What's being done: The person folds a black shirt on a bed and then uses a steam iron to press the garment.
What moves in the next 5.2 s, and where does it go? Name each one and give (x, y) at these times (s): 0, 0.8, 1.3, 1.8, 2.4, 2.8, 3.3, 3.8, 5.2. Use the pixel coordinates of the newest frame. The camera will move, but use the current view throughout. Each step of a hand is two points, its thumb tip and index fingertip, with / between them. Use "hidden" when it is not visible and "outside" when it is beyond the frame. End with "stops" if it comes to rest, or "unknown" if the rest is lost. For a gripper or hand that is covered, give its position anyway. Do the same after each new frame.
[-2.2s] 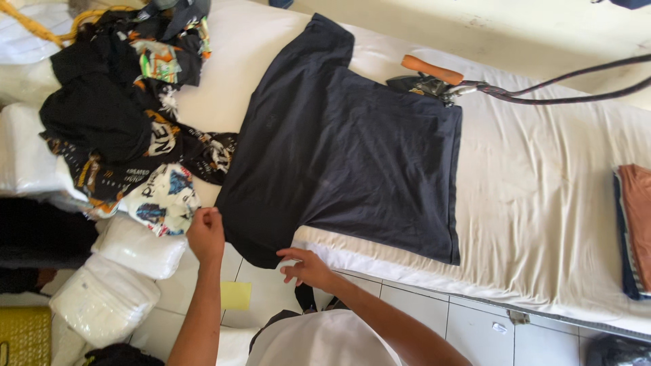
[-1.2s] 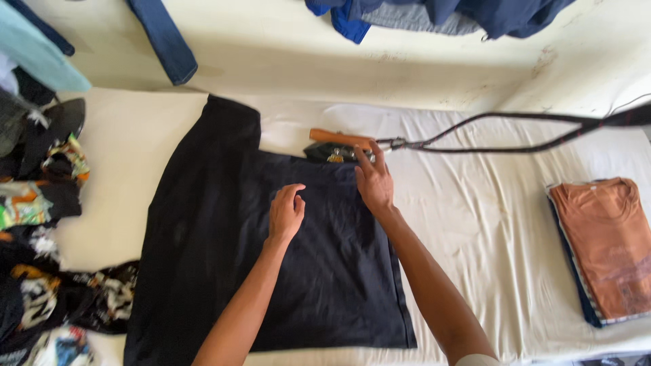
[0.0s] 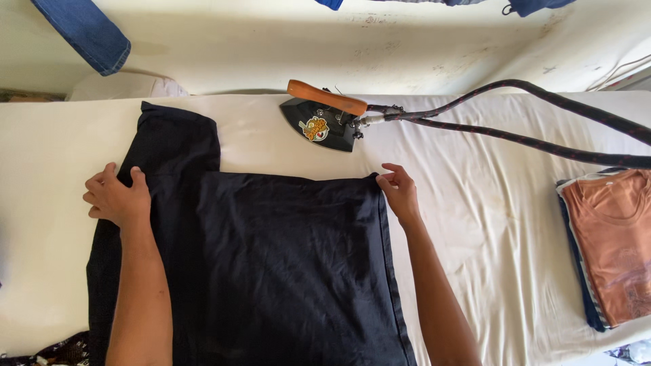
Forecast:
black t-shirt: (249, 274) (254, 271) (254, 272) (255, 271) (264, 269) (259, 268) (258, 265) (255, 264) (250, 270)
left hand: (135, 170)/(115, 166) (107, 171)/(103, 172) (115, 168)/(107, 155) (116, 170)/(106, 153) (138, 122)/(126, 115) (134, 104)/(137, 99) (143, 102)/(148, 95) (140, 95)/(143, 83) (171, 215)/(157, 191)
right hand: (379, 177)/(381, 168) (389, 176)/(388, 167) (391, 170)/(392, 174) (384, 168)/(390, 159) (196, 138)/(204, 135) (200, 120)/(204, 118) (203, 120)/(209, 119) (204, 118)/(210, 116) (340, 213)/(349, 190)

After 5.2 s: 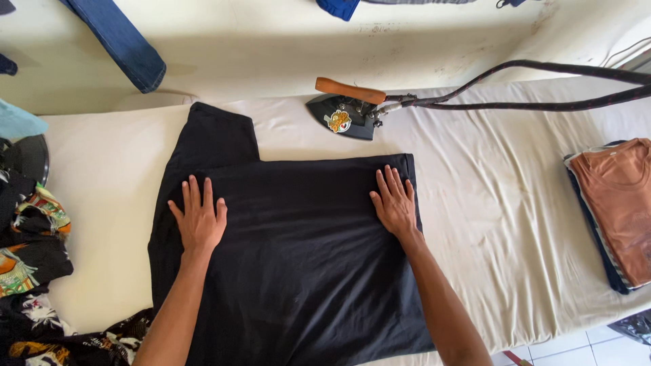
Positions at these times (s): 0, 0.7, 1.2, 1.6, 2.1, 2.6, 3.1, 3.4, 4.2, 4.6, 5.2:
black t-shirt: (285, 259) (291, 261) (289, 263) (293, 262) (291, 255) (285, 256) (296, 250) (295, 252) (289, 248) (293, 247) (291, 242)
left hand: (221, 201)/(208, 180) (247, 224)/(236, 199) (334, 240)/(344, 221) (414, 206)/(429, 202) (374, 192)/(382, 192) (408, 189)/(419, 180) (410, 167)/(414, 171) (407, 165)/(413, 167) (397, 172)/(399, 176) (397, 175)/(401, 179) (412, 186)/(410, 188)
right hand: (370, 192)/(377, 171) (376, 207)/(382, 184) (413, 252)/(421, 249) (414, 270)/(419, 258) (403, 326)/(401, 310) (424, 321)/(427, 317) (443, 331)/(443, 333) (440, 330)/(447, 333) (432, 315)/(437, 312) (450, 311)/(453, 308) (446, 312)/(450, 308)

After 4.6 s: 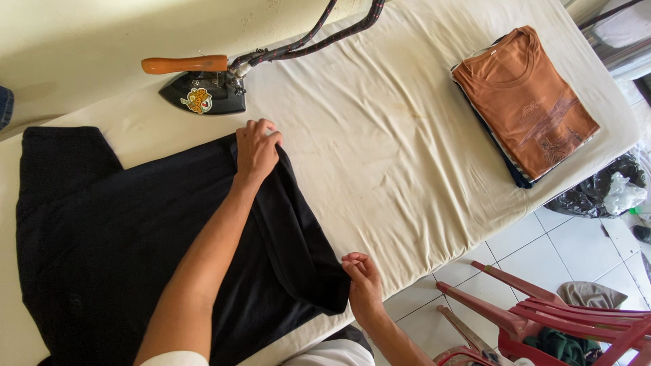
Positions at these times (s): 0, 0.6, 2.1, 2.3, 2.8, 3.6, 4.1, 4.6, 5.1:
black t-shirt: (158, 254) (150, 251) (160, 246) (160, 243) (158, 248) (171, 243) (176, 257) stops
left hand: (272, 141)/(278, 145) (286, 148)/(282, 152) (274, 110)/(280, 112) (274, 105)/(288, 110) (283, 110)/(278, 115) (291, 110)/(287, 106) (284, 146)/(285, 124) (290, 164)/(293, 145) (292, 161)/(290, 136)
right hand: (345, 263)/(350, 258) (344, 264)/(349, 258) (373, 293)/(376, 297) (372, 293)/(376, 297) (371, 280)/(371, 287) (370, 277)/(370, 271) (284, 211)/(289, 184) (314, 193)/(319, 174) (295, 217)/(302, 190)

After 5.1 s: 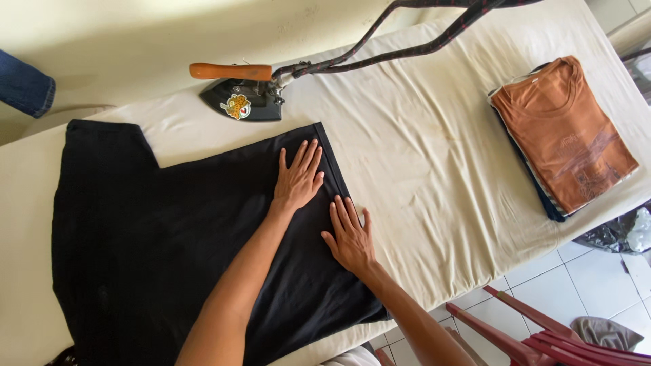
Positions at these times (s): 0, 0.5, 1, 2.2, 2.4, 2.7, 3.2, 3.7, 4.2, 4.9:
steam iron with wooden handle: (244, 96) (244, 96) (244, 96) (244, 96) (244, 96) (244, 96) (234, 100) (184, 240) (163, 257) (87, 248)
left hand: (321, 174)/(322, 148) (312, 186)/(307, 160) (171, 288)/(149, 271) outside/(34, 362) outside/(12, 356) (123, 267)/(110, 246) (113, 272)/(94, 255) (79, 333)/(60, 317) (72, 347)/(52, 343) (3, 359)/(2, 347)
right hand: (321, 231)/(330, 204) (332, 302)/(339, 269) (314, 282)/(319, 252) (317, 273)/(319, 249) (289, 253)/(285, 235) (230, 140)/(219, 121) (244, 86)/(234, 77) (183, 238)/(170, 221) (156, 255)/(142, 237) (67, 246)/(82, 240)

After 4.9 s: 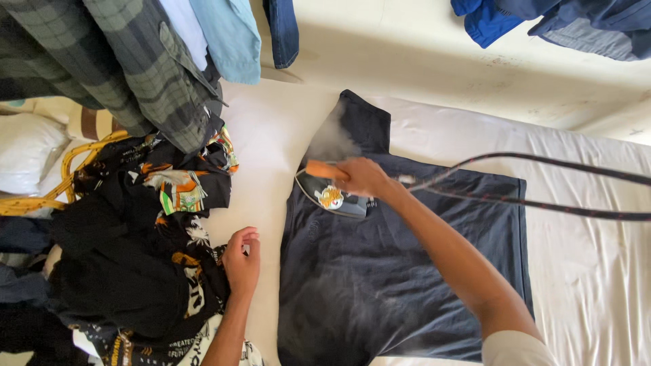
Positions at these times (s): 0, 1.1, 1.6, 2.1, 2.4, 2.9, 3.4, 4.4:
steam iron with wooden handle: (336, 190) (363, 123) (358, 124) (325, 168) (301, 194) (386, 213) (325, 273) (342, 325)
left hand: (252, 240)/(255, 232) (289, 200)/(286, 203) (286, 205)/(281, 200) (285, 221)/(277, 218) (270, 269)/(264, 268) (281, 283)/(272, 283) (268, 332)/(266, 334) outside
right hand: (332, 182)/(339, 182) (374, 112)/(376, 112) (366, 115)/(371, 119) (321, 159)/(328, 157) (301, 183)/(306, 183) (396, 206)/(405, 215) (328, 272)/(339, 271) (349, 321)/(356, 322)

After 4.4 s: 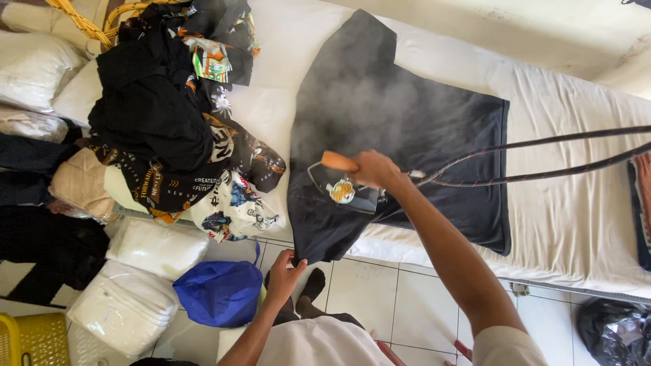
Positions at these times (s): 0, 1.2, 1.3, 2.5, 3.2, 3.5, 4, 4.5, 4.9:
steam iron with wooden handle: (346, 183) (339, 181) (341, 172) (409, 186) (464, 220) (453, 208) (444, 202) (476, 214) (501, 221)
left hand: (304, 262)/(300, 256) (235, 276)/(241, 271) (250, 256)/(255, 249) (326, 197)/(336, 191) (339, 204)/(342, 199) (442, 269)/(443, 264) (506, 255)/(504, 244) (517, 262)/(510, 251) (540, 308)/(538, 319)
right hand: (353, 174)/(359, 178) (347, 171)/(344, 167) (349, 162)/(349, 163) (415, 180)/(419, 182) (477, 219)/(475, 214) (461, 208)/(460, 195) (444, 197)/(451, 187) (480, 207)/(474, 203) (509, 214)/(502, 211)

